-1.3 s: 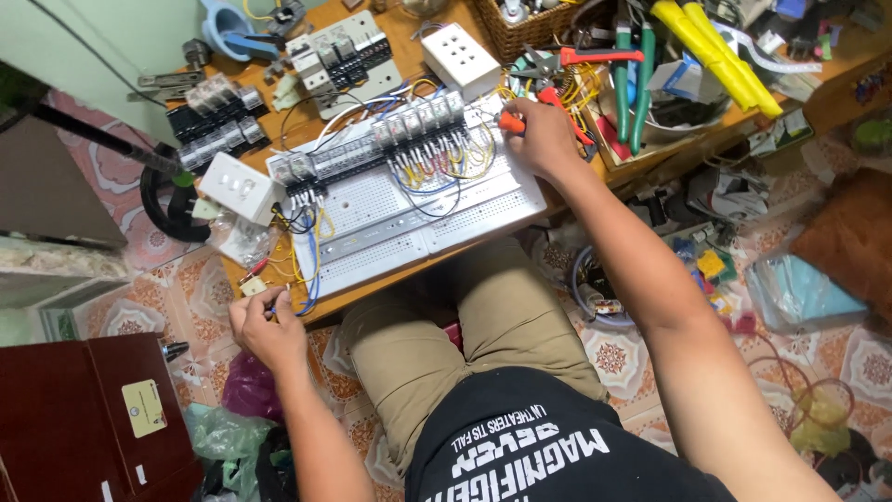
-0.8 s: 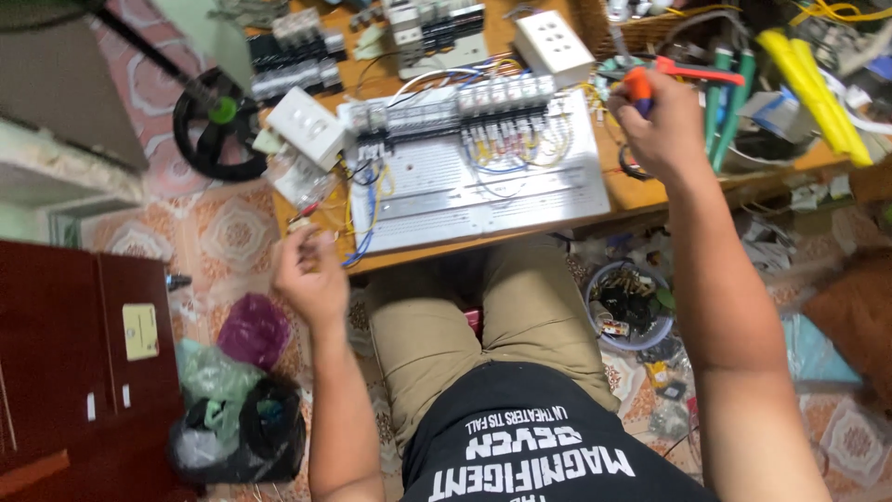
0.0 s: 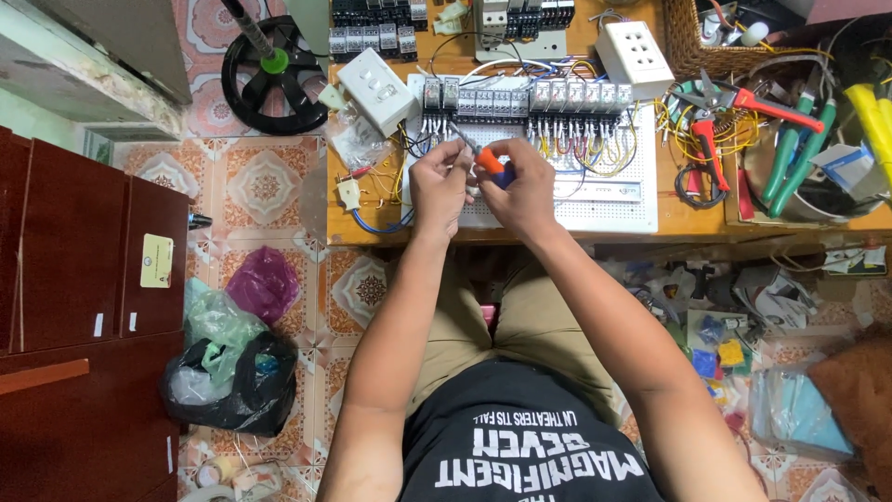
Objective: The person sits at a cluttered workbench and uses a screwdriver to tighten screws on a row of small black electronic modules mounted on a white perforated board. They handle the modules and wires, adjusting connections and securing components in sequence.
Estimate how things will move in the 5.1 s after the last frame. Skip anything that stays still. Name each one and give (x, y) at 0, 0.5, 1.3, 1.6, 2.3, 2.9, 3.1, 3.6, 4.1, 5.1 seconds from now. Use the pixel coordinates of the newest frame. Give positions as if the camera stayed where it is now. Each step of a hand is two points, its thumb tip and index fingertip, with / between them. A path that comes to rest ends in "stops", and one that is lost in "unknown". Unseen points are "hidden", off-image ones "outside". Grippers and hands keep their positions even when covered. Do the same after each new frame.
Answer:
orange and blue screwdriver: (488, 160) (564, 145) (484, 103) (476, 92) (463, 88) (459, 89) (457, 92) (458, 94) (456, 96) hidden
short thin wire with pink tip: (457, 169) (466, 150) stops
left hand: (466, 149)/(466, 145) (453, 137)/(450, 135) (451, 139)/(457, 159) (453, 133)/(456, 154) (454, 134)/(456, 145) stops
right hand: (479, 164)/(486, 154) (550, 147)/(559, 132) (479, 101)/(491, 83) (473, 92)/(481, 73) (455, 90)/(458, 59) (461, 81)/(443, 42) (448, 84)/(458, 47) (448, 81)/(457, 43) (457, 79)/(450, 42) (455, 86)/(454, 61)

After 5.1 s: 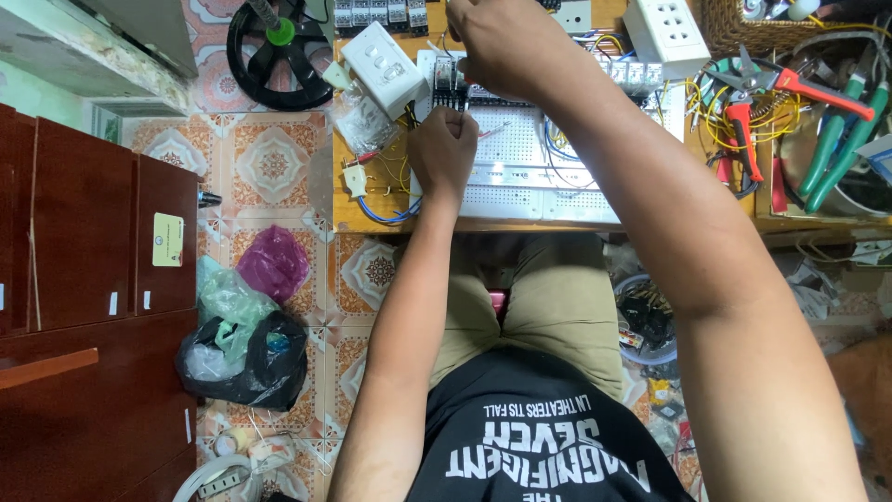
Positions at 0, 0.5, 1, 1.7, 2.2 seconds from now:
orange and blue screwdriver: hidden hidden (493, 18) (643, 185) (623, 173)
left hand: (465, 115)/(466, 128) (466, 115)/(466, 126) (464, 118)/(462, 150) (468, 125)/(464, 134) (467, 122)/(465, 134)
right hand: (469, 63)/(469, 35) (466, 64)/(466, 34) (481, 40)/(499, 10) (645, 194)/(659, 184) (632, 184)/(644, 166)

